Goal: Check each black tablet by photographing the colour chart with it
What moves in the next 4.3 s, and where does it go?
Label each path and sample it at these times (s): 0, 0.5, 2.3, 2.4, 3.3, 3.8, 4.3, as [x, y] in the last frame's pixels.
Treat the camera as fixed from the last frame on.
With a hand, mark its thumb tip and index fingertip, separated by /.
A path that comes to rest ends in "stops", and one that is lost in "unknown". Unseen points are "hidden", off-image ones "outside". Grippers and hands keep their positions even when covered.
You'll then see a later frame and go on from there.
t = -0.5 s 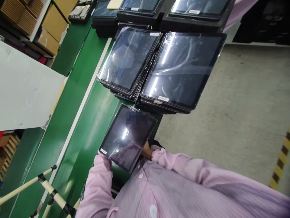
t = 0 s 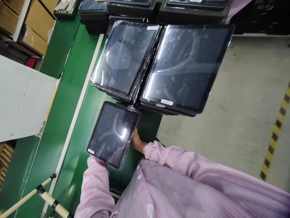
stack of black tablets: hidden [113, 129] [98, 174] [102, 162] [106, 182] outside [100, 213]

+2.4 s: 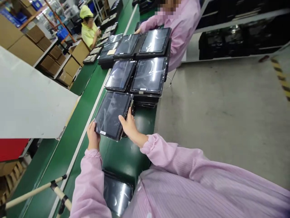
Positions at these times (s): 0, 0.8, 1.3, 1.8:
stack of black tablets: [113, 114] [115, 121] [111, 210] [108, 203]
left hand: [95, 122]/[97, 119] [97, 137]/[93, 132] outside outside/[104, 217]
right hand: [118, 116]/[128, 107] [124, 129]/[131, 113] [112, 203]/[107, 183] [110, 195]/[109, 183]

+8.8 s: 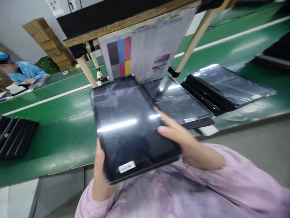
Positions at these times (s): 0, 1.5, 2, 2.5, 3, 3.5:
black tablet with white label: [131, 126] [125, 117] hidden hidden hidden hidden
black tablet with white label: hidden [178, 95] [121, 118] [122, 119] [123, 119] [123, 125]
left hand: [102, 147]/[108, 130] [166, 119]/[156, 100] [108, 128]/[108, 125] [109, 133]/[108, 130] [106, 136]/[107, 134] [131, 96]/[126, 93]

